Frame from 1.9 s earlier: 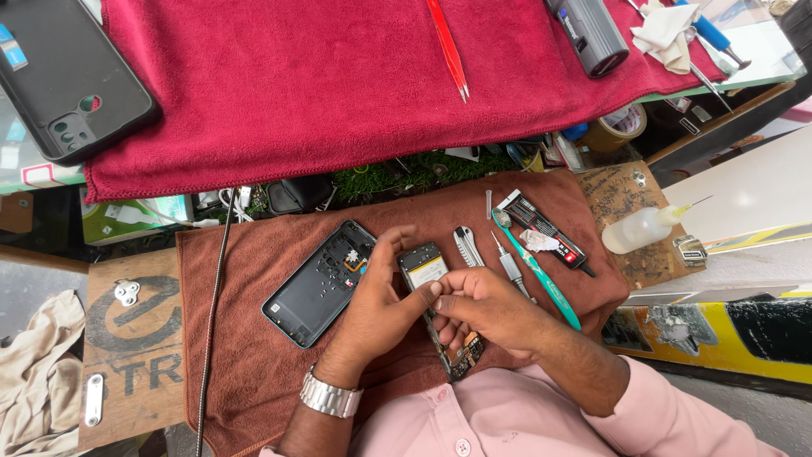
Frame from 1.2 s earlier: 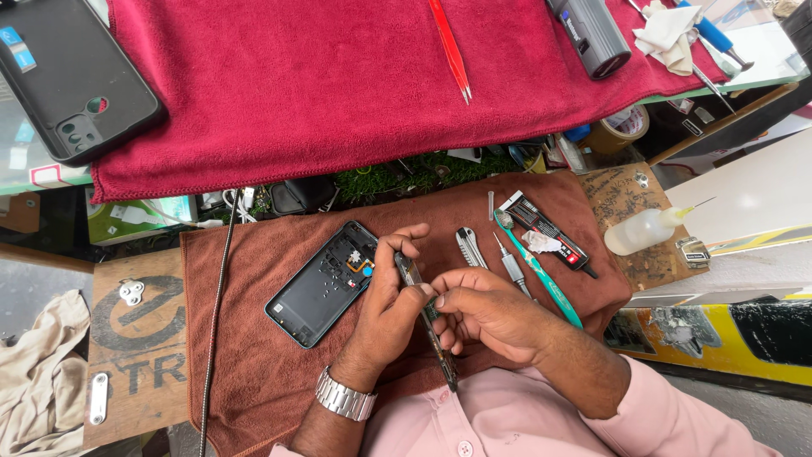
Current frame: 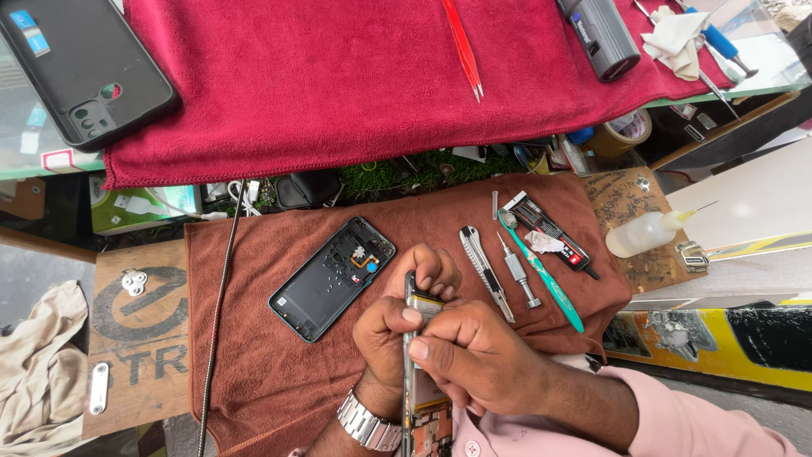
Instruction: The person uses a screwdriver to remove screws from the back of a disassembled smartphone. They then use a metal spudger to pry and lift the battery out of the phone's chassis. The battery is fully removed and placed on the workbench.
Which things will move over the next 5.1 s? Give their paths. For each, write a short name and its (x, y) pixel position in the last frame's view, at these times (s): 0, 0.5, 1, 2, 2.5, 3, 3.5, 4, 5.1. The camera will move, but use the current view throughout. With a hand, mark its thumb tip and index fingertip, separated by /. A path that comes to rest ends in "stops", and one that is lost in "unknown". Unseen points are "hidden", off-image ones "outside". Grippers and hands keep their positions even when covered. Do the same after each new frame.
opened smartphone chassis: (428, 374) (402, 371) (371, 349) (371, 339) (383, 351) (397, 362) stops
white phone battery with yellow edges: (428, 349) (403, 339) (371, 324) (373, 323) (383, 325) (404, 342) (403, 346) (408, 353) (406, 352)
metal spudger: (704, 80) (704, 80) (704, 80) (742, 110) (657, 247) (579, 242) (517, 298) (632, 300) (565, 342)
left hand: (408, 313)/(421, 283) (369, 304)/(387, 275) (332, 287)/(349, 257) (336, 281)/(356, 250) (347, 285)/(370, 254) (374, 301)/(423, 242) (378, 308)/(434, 238) (385, 319)/(466, 235) (391, 319)/(473, 242)
right hand: (416, 341)/(448, 384) (446, 325)/(440, 365) (529, 247)/(524, 233) (768, 139)/(765, 138) (678, 238)/(691, 230) (588, 247)/(573, 223) (547, 309)/(523, 302) (588, 308)/(555, 303) (508, 336)/(498, 323)

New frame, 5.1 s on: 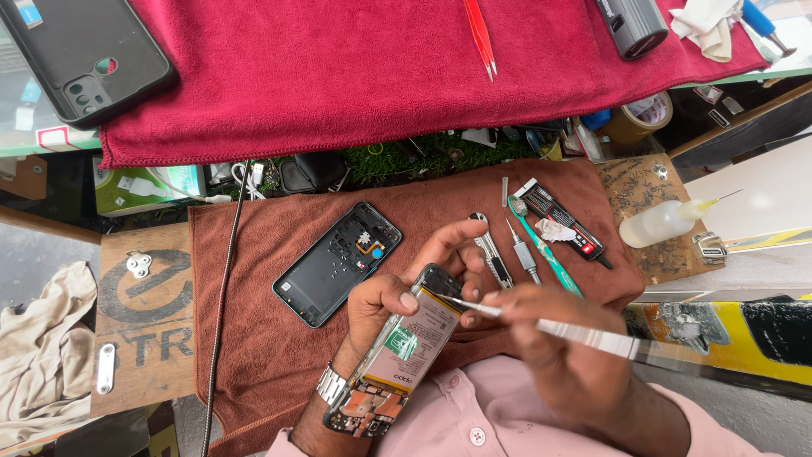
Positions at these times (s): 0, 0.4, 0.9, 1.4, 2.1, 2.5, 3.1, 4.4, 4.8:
opened smartphone chassis: (397, 352) (397, 355) (399, 373) (413, 378) (409, 363) (438, 339) (400, 264) (374, 260) (374, 260)
white phone battery with yellow edges: (410, 340) (411, 345) (415, 363) (424, 371) (420, 357) (444, 340) (415, 277) (391, 276) (391, 276)
metal spudger: (577, 334) (573, 341) (564, 291) (565, 290) (558, 322) (547, 334) (544, 297) (559, 316) (562, 315)
left hand: (395, 306)/(482, 229) (398, 311)/(489, 233) (406, 331)/(509, 255) (422, 337)/(517, 253) (440, 323)/(486, 258) (438, 265)/(480, 245) (305, 255)/(428, 202) (268, 260)/(390, 206) (273, 261)/(404, 203)
right hand: (516, 326)/(506, 312) (531, 331)/(533, 305) (544, 307)/(541, 293) (547, 304)/(547, 293) (521, 286)/(509, 268) (495, 310)/(494, 293) (487, 277)/(473, 278) (519, 308)/(544, 280) (514, 309)/(529, 293)

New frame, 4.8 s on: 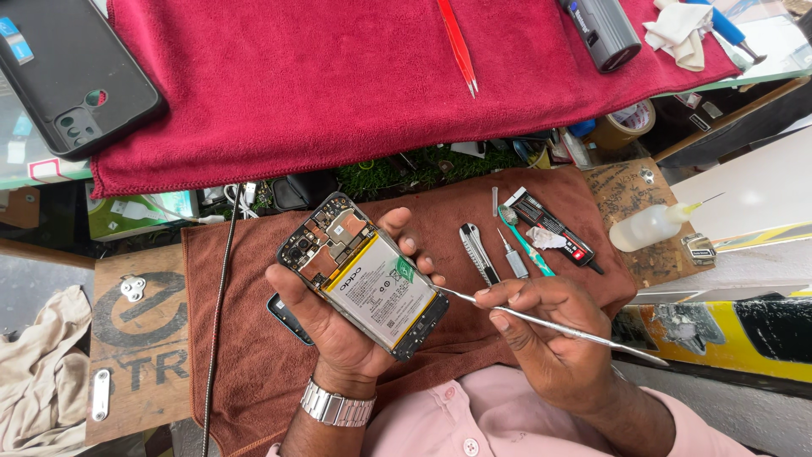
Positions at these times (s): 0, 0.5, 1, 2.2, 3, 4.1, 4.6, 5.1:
opened smartphone chassis: (363, 277) (372, 280) (380, 277) (376, 289) (386, 290) (420, 245) (420, 252) (429, 255)
white phone battery with yellow edges: (379, 292) (391, 297) (395, 294) (387, 307) (398, 309) (425, 256) (421, 260) (427, 265)
metal spudger: (548, 324) (551, 345) (561, 295) (537, 297) (547, 306) (555, 310) (548, 322) (548, 306)
left hand: (262, 282)/(391, 220) (279, 289)/(406, 224) (290, 264)/(412, 226) (283, 267)/(417, 254) (295, 265)/(412, 252) (471, 288)/(374, 205) (457, 298)/(374, 212) (459, 304)/(382, 213)
right hand: (502, 320)/(516, 302) (496, 325)/(511, 315) (513, 298)/(525, 289) (518, 309)/(525, 295) (516, 313)/(526, 300) (508, 297)/(524, 293) (492, 308)/(508, 304) (499, 296)/(516, 290)

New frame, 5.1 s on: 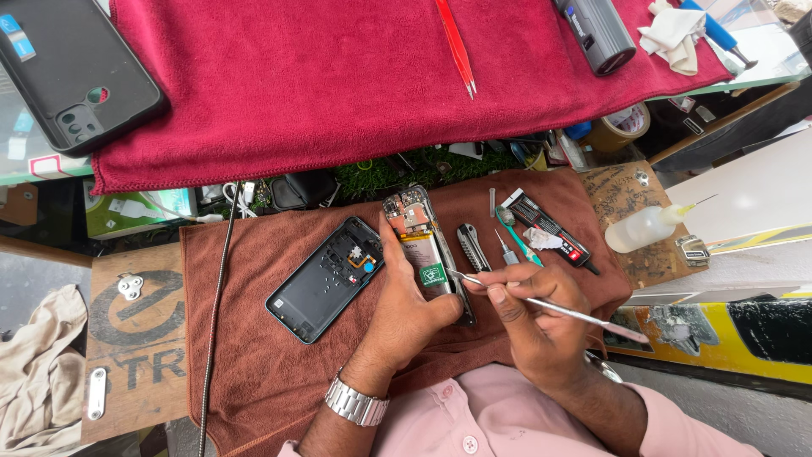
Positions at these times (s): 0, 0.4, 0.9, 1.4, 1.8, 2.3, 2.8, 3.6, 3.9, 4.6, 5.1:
opened smartphone chassis: (428, 254) (436, 260) (426, 260) (424, 261) (426, 268) (430, 265) (430, 266) (442, 251) (468, 261) (459, 280) (460, 277)
white phone battery with yellow edges: (426, 264) (436, 272) (420, 268) (414, 267) (410, 267) (410, 266) (412, 267) (402, 272) (413, 278) (425, 295) (420, 292)
metal spudger: (546, 305) (544, 298) (532, 312) (519, 325) (512, 308) (519, 328) (503, 331) (551, 271) (502, 246) (493, 243) (495, 245)
left hand: (458, 303)/(381, 212) (463, 308)/(390, 210) (444, 292)/(388, 207) (435, 293)/(391, 205) (429, 297)/(403, 210) (428, 291)/(410, 211) (429, 292)/(410, 211) (392, 290)/(407, 231) (400, 287)/(421, 236) (435, 271)/(449, 247) (422, 261)/(457, 258)
right hand: (497, 295)/(514, 289) (496, 284)/(512, 284) (485, 301)/(499, 299) (470, 304)/(485, 300) (471, 301)/(484, 298) (463, 306)/(481, 302) (460, 305)/(479, 310) (527, 267)/(522, 265) (485, 273)/(468, 258) (480, 288)/(455, 269) (478, 285)/(457, 270)

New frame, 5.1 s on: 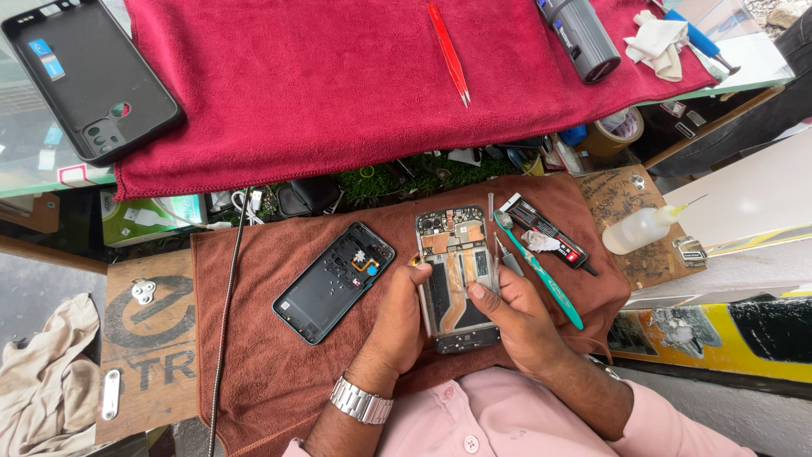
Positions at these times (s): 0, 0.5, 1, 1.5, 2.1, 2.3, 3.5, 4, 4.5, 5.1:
opened smartphone chassis: (458, 279) (472, 264) (463, 317) stops
white phone battery with yellow edges: (420, 294) (384, 262) (387, 264) (415, 275) (446, 254) (454, 258) (460, 263) (468, 255) (453, 274) (463, 287)
metal spudger: (492, 248) (508, 254) (497, 259) (481, 254) stops
left hand: (422, 265)/(456, 262) (364, 246)/(390, 221) (397, 244)/(388, 238) (443, 267)/(424, 246) (428, 254)/(432, 246) (429, 259)/(433, 254) (425, 253)/(444, 246) (445, 284)/(447, 279) (419, 252)/(422, 249) (461, 285)/(455, 255)
right hand: (476, 287)/(456, 273) (484, 268)/(467, 258) (491, 264)/(492, 243) (456, 298)/(447, 286) (470, 277)/(466, 274) (479, 273)/(467, 259) (479, 278)/(463, 262) (489, 271)/(470, 259) (472, 287)/(458, 277) (489, 267)/(474, 256)

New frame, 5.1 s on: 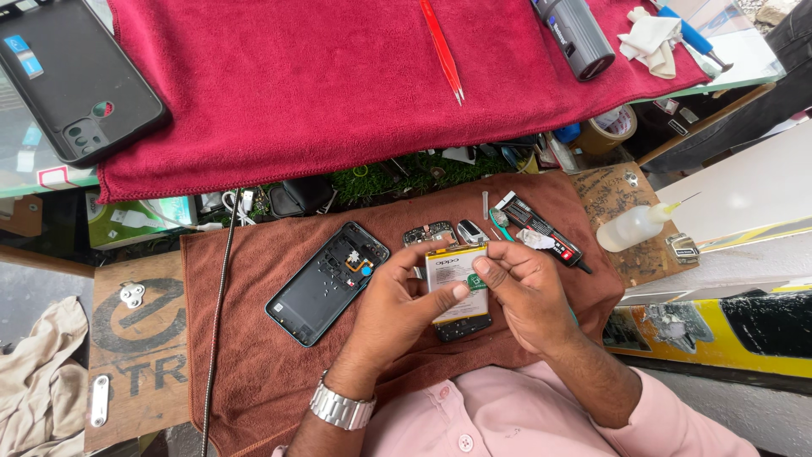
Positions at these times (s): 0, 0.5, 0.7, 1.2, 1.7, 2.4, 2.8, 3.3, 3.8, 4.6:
white phone battery with yellow edges: (458, 284) (436, 268) (436, 266) (438, 266) (431, 263) (435, 267) (434, 263) (436, 269) (404, 304) (383, 285)
left hand: (456, 283)/(450, 252) (440, 266)/(439, 251) (439, 263)/(438, 250) (440, 264)/(439, 250) (431, 259)/(432, 246) (434, 259)/(438, 251) (396, 246)/(416, 241) (402, 247)/(414, 251) (404, 303)/(400, 281) (382, 259)/(377, 244)
right hand: (484, 264)/(469, 254) (469, 284)/(465, 285) (467, 281)/(462, 282) (464, 291)/(453, 284) (480, 286)/(449, 274) (460, 291)/(454, 297) (462, 289)/(451, 294) (459, 293)/(444, 286) (512, 259)/(515, 244) (513, 255)/(510, 244)

